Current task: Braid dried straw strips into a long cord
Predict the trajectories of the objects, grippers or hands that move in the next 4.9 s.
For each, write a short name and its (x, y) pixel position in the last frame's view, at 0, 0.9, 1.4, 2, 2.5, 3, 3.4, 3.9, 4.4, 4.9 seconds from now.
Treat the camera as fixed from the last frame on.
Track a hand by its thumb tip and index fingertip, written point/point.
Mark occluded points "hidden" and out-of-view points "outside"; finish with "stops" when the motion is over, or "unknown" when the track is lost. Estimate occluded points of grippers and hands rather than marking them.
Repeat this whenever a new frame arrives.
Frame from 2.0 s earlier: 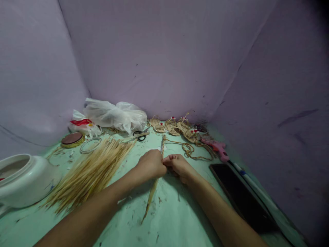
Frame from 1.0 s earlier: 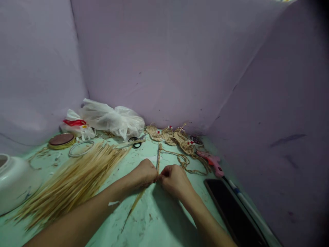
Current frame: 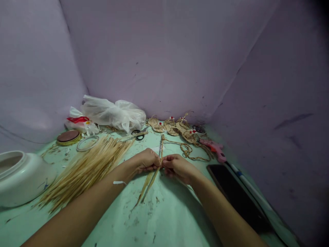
left hand: (160, 166)/(160, 167) (160, 165)/(158, 171) (160, 167)/(158, 169) (160, 166)/(157, 167) (160, 166)/(159, 167) (159, 173)/(158, 174) (158, 168)/(157, 171) (160, 171)/(160, 172) (162, 171)/(160, 171) (162, 169)/(161, 170)
right hand: (162, 165)/(161, 166) (163, 167)/(162, 167) (163, 167)/(162, 168) (163, 172)/(160, 173) (162, 166)/(162, 168) (163, 168)/(163, 169) (162, 168)/(162, 168) (163, 170)/(161, 171) (164, 176)/(164, 178) (168, 163)/(167, 164)

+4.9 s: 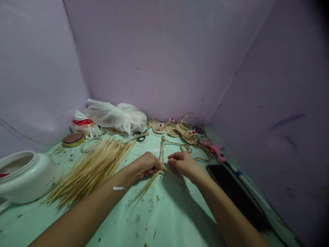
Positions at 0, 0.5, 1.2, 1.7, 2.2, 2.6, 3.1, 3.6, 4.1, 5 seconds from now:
left hand: (162, 168)/(161, 169) (157, 171)/(156, 175) (155, 160)/(154, 164) (161, 174)/(162, 177) (162, 167)/(163, 169) (161, 170)/(161, 173) (161, 171)/(159, 172) (161, 169)/(159, 171) (159, 172)/(159, 174) (163, 167)/(162, 172)
right hand: (168, 162)/(167, 164) (163, 169)/(164, 170) (161, 167)/(164, 170) (164, 169)/(162, 168) (162, 168)/(163, 169) (166, 170)/(162, 170) (167, 173)/(167, 175) (165, 171)/(167, 173) (162, 170)/(164, 171) (160, 169)/(163, 170)

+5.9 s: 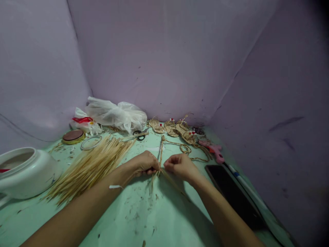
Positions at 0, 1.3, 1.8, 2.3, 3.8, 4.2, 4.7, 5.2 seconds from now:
braided straw cord with loose ends: (160, 165) (159, 164) (166, 160) hidden (162, 167) stops
left hand: (160, 169)/(158, 172) (158, 169)/(159, 172) (167, 176)/(169, 169) unknown
right hand: (164, 169)/(164, 171) (158, 172)/(158, 177) (101, 212)/(102, 189) (164, 155)/(160, 152) (162, 170)/(162, 172) stops

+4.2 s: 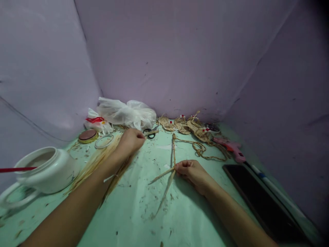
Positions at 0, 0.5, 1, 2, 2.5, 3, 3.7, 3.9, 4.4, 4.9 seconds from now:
long dried straw strip: hidden hidden (149, 175) (152, 180) (151, 183) (151, 203) (178, 208) (184, 211) (205, 208) (208, 212)
left hand: (144, 143)/(146, 143) (138, 145)/(138, 146) (157, 166)/(160, 169) (168, 169)/(166, 175) (168, 169)/(166, 172) (172, 170)/(169, 173) (175, 173)/(174, 174) (175, 174)/(170, 172) (179, 174)/(179, 174) (177, 173)/(174, 171)

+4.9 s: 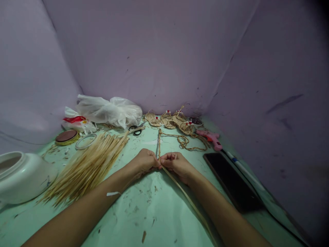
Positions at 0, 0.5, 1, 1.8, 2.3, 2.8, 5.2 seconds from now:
long dried straw strip: (187, 198) hidden hidden (186, 193) hidden hidden (177, 208)
left hand: (160, 166)/(157, 165) (160, 165)/(157, 165) (158, 165)/(155, 163) (158, 164)/(158, 166) (152, 164)/(152, 167) (155, 166)/(156, 168) (161, 175)/(161, 174)
right hand: (160, 163)/(161, 165) (162, 165)/(161, 166) (161, 169)/(159, 173) (157, 164)/(158, 169) (159, 165)/(157, 165) stops

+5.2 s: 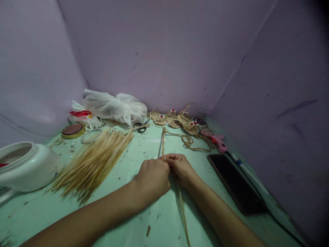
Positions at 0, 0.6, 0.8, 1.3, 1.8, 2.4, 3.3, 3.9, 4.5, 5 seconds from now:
long dried straw strip: (182, 206) (186, 205) (185, 205) (190, 209) (183, 188) (182, 188) (173, 188) (156, 183) (141, 200) (128, 227)
left hand: (167, 173)/(166, 172) (162, 164)/(158, 167) (161, 163)/(160, 164) (159, 164)/(160, 165) (162, 162)/(161, 162) (163, 162)/(161, 164) (162, 162)/(161, 164) (161, 161)/(163, 162) (162, 162)/(164, 167) (162, 172)/(162, 172)
right hand: (162, 160)/(161, 161) (161, 162)/(158, 165) (163, 163)/(161, 166) (159, 168)/(161, 173) (166, 158)/(168, 160) (165, 163)/(164, 163) (164, 162)/(165, 165) (164, 161)/(165, 161) (165, 164)/(170, 164) (165, 166)/(165, 164)

